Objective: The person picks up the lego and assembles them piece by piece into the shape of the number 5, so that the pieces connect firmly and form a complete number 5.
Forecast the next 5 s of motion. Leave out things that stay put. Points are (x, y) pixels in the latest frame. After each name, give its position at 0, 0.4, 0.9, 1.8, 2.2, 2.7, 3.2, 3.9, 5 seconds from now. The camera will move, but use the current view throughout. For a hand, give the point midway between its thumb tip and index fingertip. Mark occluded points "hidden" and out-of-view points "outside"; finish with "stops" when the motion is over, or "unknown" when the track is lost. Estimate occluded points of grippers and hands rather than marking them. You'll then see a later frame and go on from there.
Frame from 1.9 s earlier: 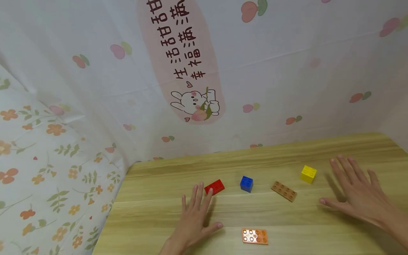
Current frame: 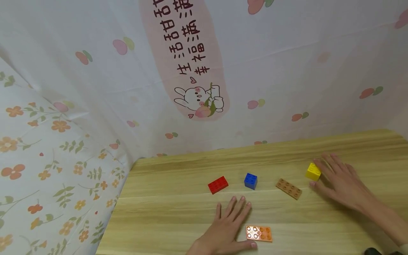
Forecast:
orange flat lego plate: (259, 234) (259, 234) (261, 232) (260, 224) (259, 221) (255, 219) (254, 217) stops
yellow square lego brick: (314, 171) (314, 171) (314, 171) (279, 196) (266, 210) (264, 214) stops
left hand: (256, 225) (261, 230) (264, 235) (261, 227) (261, 222) (260, 220) (262, 217) stops
right hand: (316, 172) (320, 172) (320, 172) (285, 198) (272, 210) (267, 215) (267, 217) stops

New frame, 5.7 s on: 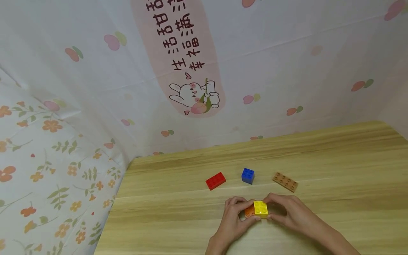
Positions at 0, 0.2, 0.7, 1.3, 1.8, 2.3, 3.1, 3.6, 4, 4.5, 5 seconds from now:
red flat lego plate: (215, 181) (215, 181) (215, 181) (215, 181) (215, 181) (219, 182) (254, 204) stops
left hand: (261, 210) (261, 210) (262, 210) (259, 209) (221, 183) (220, 182) (257, 204) stops
right hand: (267, 212) (268, 213) (268, 213) (267, 213) (267, 212) (267, 210) (267, 200) (267, 204) stops

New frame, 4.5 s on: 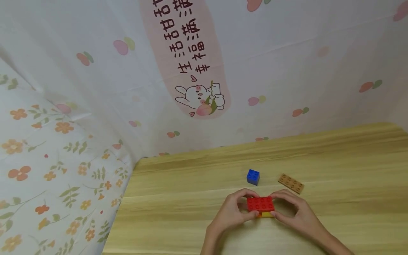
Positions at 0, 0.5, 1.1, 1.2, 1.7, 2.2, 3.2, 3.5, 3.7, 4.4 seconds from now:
left hand: (262, 207) (261, 207) (262, 207) (262, 207) (262, 207) (263, 207) (264, 209) (255, 199) (247, 194) (253, 177)

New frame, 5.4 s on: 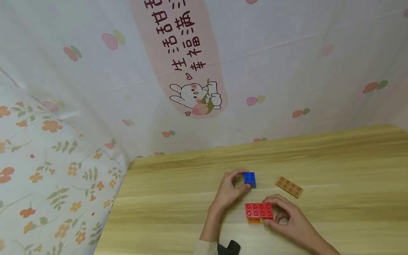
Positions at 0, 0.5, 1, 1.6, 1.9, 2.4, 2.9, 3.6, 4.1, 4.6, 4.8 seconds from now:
blue square lego brick: (250, 179) (245, 180) (246, 186) (247, 197) (249, 200) (250, 205) (250, 208) stops
left hand: (252, 180) (248, 180) (248, 188) (250, 199) (251, 202) (252, 207) (253, 210) (253, 212) stops

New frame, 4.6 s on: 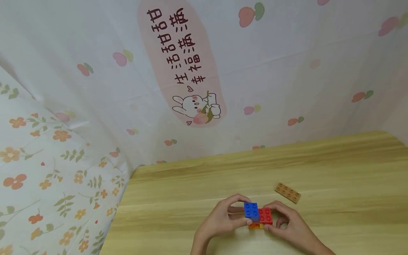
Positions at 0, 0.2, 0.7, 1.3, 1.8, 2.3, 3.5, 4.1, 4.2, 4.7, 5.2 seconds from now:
left hand: (254, 214) (254, 214) (256, 211) (247, 204) (250, 206) (250, 202) (250, 206) (249, 207) (249, 207) (249, 209) (245, 210)
right hand: (265, 219) (266, 218) (270, 205) (257, 213) (256, 212) (256, 213) (257, 212) (256, 213) (256, 213) (258, 214) (285, 191)

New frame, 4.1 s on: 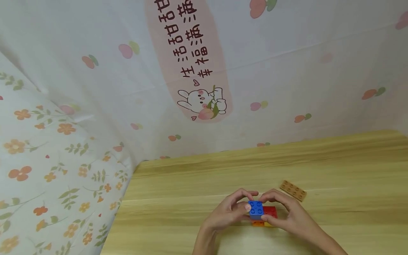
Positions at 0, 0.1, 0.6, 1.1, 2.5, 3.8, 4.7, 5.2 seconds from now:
brown flat lego plate: (293, 191) (293, 191) (293, 191) (293, 191) (288, 188) (264, 201) (260, 203) (260, 203)
left hand: (255, 204) (254, 204) (255, 207) (251, 207) (253, 198) (254, 193) (257, 200) (256, 201)
right hand: (263, 210) (263, 210) (264, 211) (291, 189) (296, 192) (273, 205) (270, 207) (270, 207)

